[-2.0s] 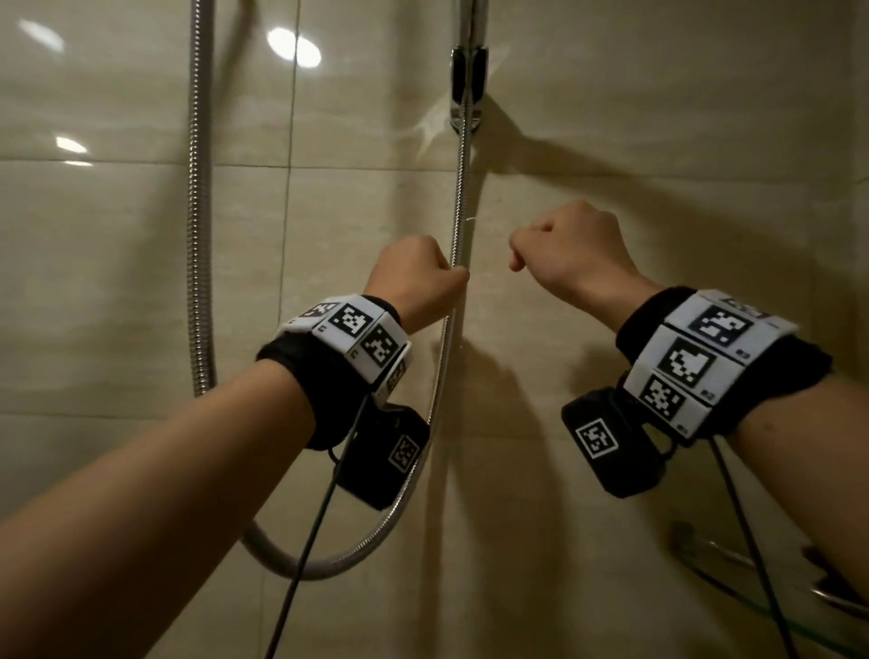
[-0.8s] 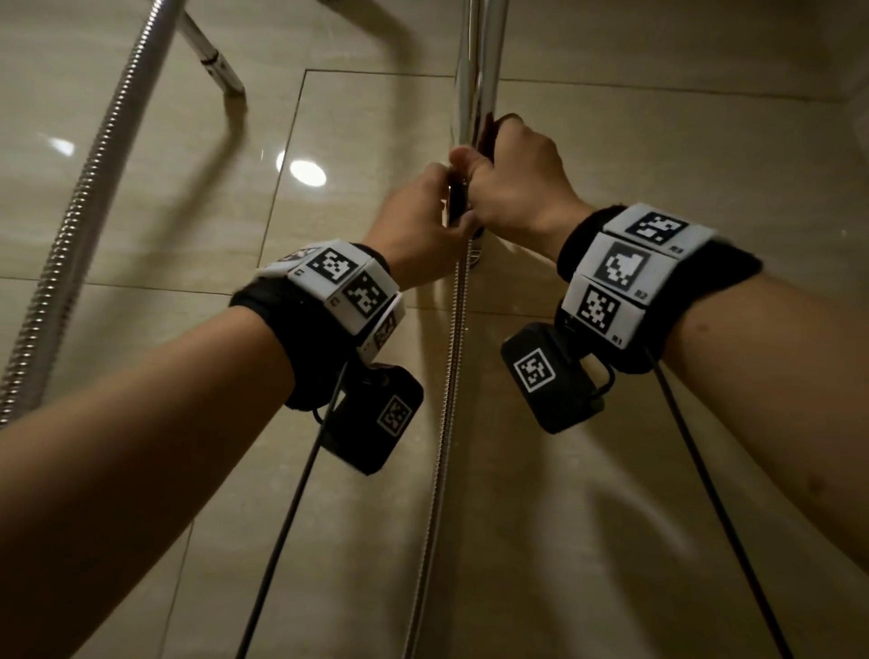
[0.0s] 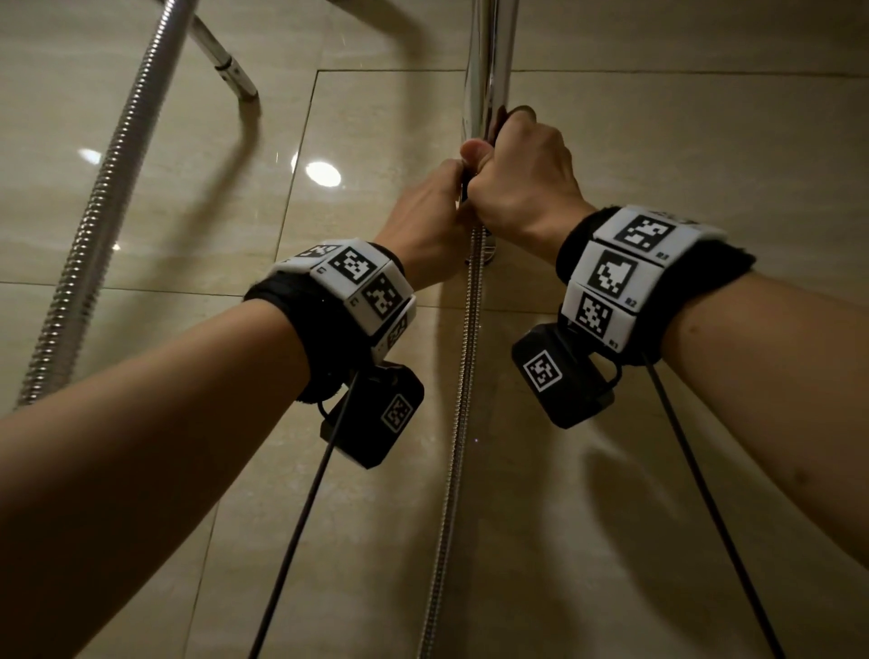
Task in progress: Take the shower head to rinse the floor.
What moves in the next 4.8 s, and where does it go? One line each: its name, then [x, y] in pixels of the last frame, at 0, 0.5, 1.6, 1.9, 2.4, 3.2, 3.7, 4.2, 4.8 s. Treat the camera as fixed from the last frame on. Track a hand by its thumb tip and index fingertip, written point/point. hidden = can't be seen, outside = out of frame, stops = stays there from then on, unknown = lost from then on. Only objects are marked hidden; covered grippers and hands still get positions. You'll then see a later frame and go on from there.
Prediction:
chrome handheld shower head: [482, 82] [482, 71] [484, 64] [485, 72] [495, 27] [404, 199] [237, 604] hidden hidden
left hand: [477, 201]/[477, 166] [487, 200]/[479, 175] [493, 167]/[484, 176] [504, 177]/[486, 171] [475, 186]/[472, 159] [406, 239]/[432, 252] [534, 657]/outside unknown
right hand: [468, 137]/[490, 129] [470, 118]/[484, 131] [464, 108]/[480, 123] [467, 108]/[481, 124] [473, 50]/[472, 72] [435, 210]/[439, 235] outside unknown

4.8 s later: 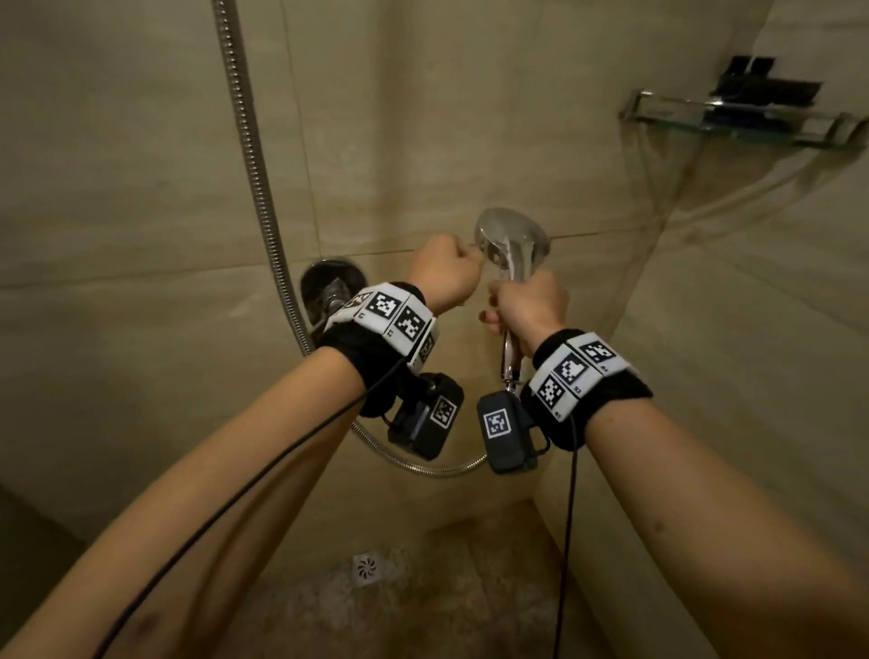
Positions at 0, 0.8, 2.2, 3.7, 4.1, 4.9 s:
chrome handheld shower head: [513, 247] [474, 343] [504, 407] outside outside hidden
left hand: [475, 253]/[479, 270] [342, 310]/[326, 325] [425, 454]/[428, 480] outside outside unknown
right hand: [494, 287]/[494, 291] [456, 355]/[471, 376] [490, 445]/[506, 453] outside outside unknown

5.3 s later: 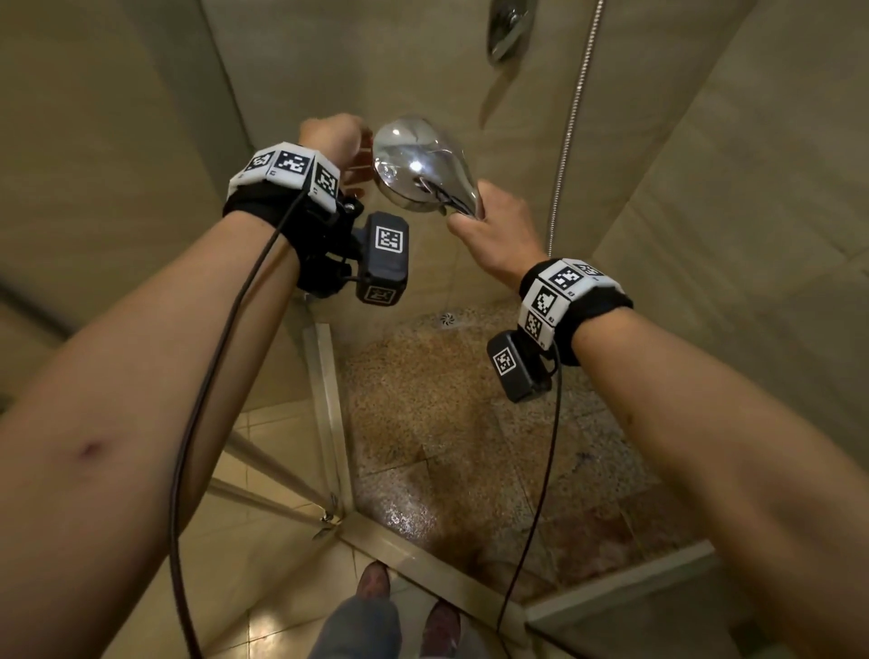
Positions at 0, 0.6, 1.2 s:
chrome handheld shower head: [424, 169] [412, 181] [416, 237]
left hand: [369, 136]/[380, 142] [368, 149]/[377, 152] [396, 182]/[396, 208]
right hand: [453, 216]/[469, 220] [442, 224]/[457, 229] [439, 272]/[453, 277]

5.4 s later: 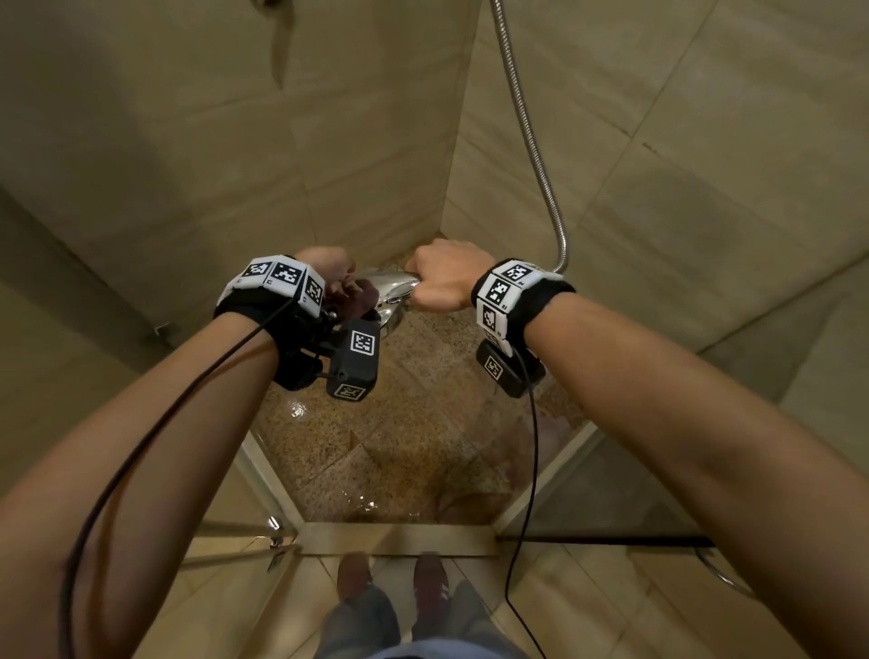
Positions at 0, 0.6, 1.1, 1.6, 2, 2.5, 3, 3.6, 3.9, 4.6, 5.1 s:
chrome handheld shower head: [386, 294] [409, 297] [409, 322] [421, 355] [422, 364] [422, 368] [422, 368] [413, 371] [411, 371] [418, 370] [410, 375]
right hand: [420, 290]/[431, 293] [443, 286]/[451, 290] [438, 304]/[444, 308] [425, 335]/[437, 333] [441, 337]/[447, 333] [441, 339]/[445, 330] [442, 340]/[450, 334] [430, 346]/[439, 339] [430, 345]/[435, 339] [441, 345]/[446, 338] [434, 352]/[438, 342]

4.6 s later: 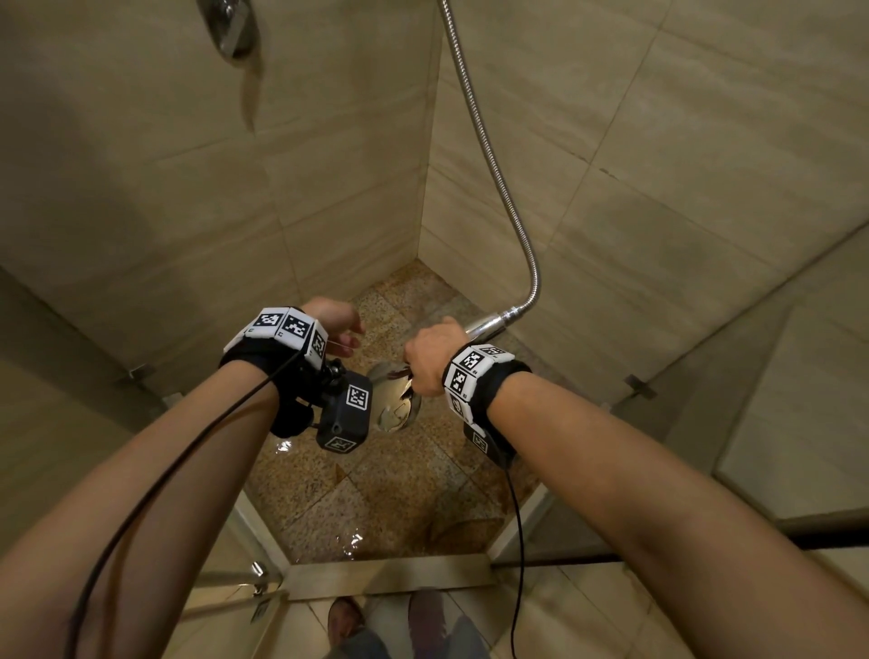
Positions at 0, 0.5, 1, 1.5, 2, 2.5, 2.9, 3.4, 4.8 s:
chrome handheld shower head: [394, 398] [386, 404] [386, 406] [380, 387] [421, 347] [417, 262] [415, 216] [378, 234] [436, 326]
left hand: [359, 330]/[364, 333] [341, 335]/[348, 344] [334, 332]/[343, 345] [339, 339]/[343, 344] [337, 331]/[345, 342] [358, 259]/[364, 264] [336, 262]/[350, 255] [297, 265]/[315, 240] [341, 268]/[351, 275]
right hand: [415, 372]/[419, 365] [409, 379]/[412, 369] [410, 378]/[413, 373] [415, 365]/[412, 366] [460, 337]/[453, 336] [461, 271]/[460, 276] [455, 237]/[456, 242] [428, 254]/[432, 262] [482, 309]/[483, 317]

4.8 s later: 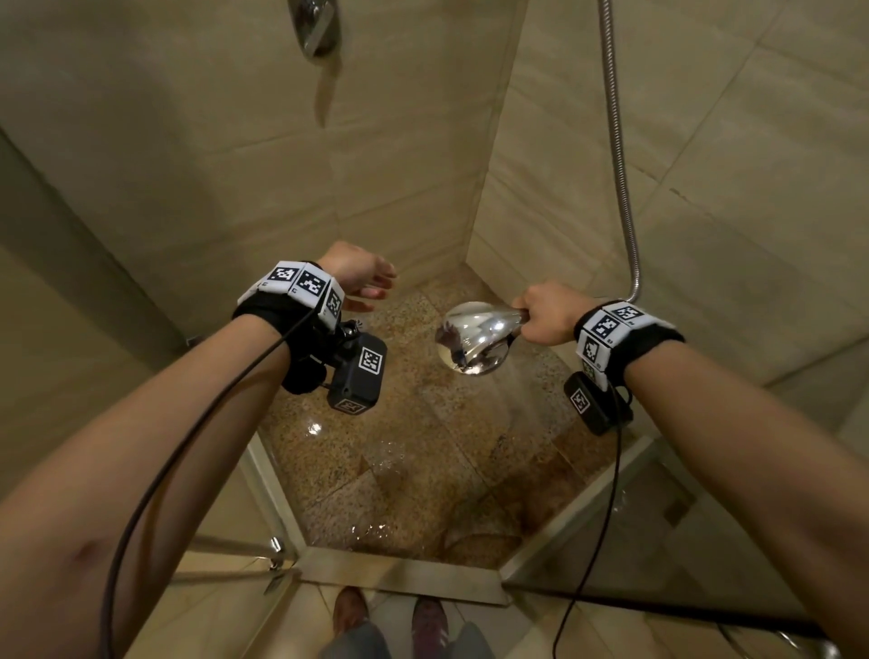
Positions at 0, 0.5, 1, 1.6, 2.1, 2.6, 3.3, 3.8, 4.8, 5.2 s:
chrome handheld shower head: [478, 336] [395, 301] [369, 312] [310, 305] [298, 266] [351, 264] [372, 298] [398, 298] [385, 293] [425, 308]
left hand: [391, 268]/[400, 276] [353, 277]/[360, 281] [320, 268]/[329, 272] [276, 248]/[285, 252] [226, 261]/[239, 259] [268, 261]/[276, 261] [293, 258]/[305, 259] [300, 256]/[312, 259] [350, 282]/[343, 280] [381, 294]/[374, 296]
right hand: [527, 324]/[527, 333] [455, 299]/[457, 306] [436, 306]/[430, 309] [369, 308]/[373, 312] [355, 285]/[364, 287] [402, 283]/[409, 286] [433, 293]/[429, 300] [446, 292]/[452, 301] [444, 287]/[445, 295] [473, 297]/[483, 306]

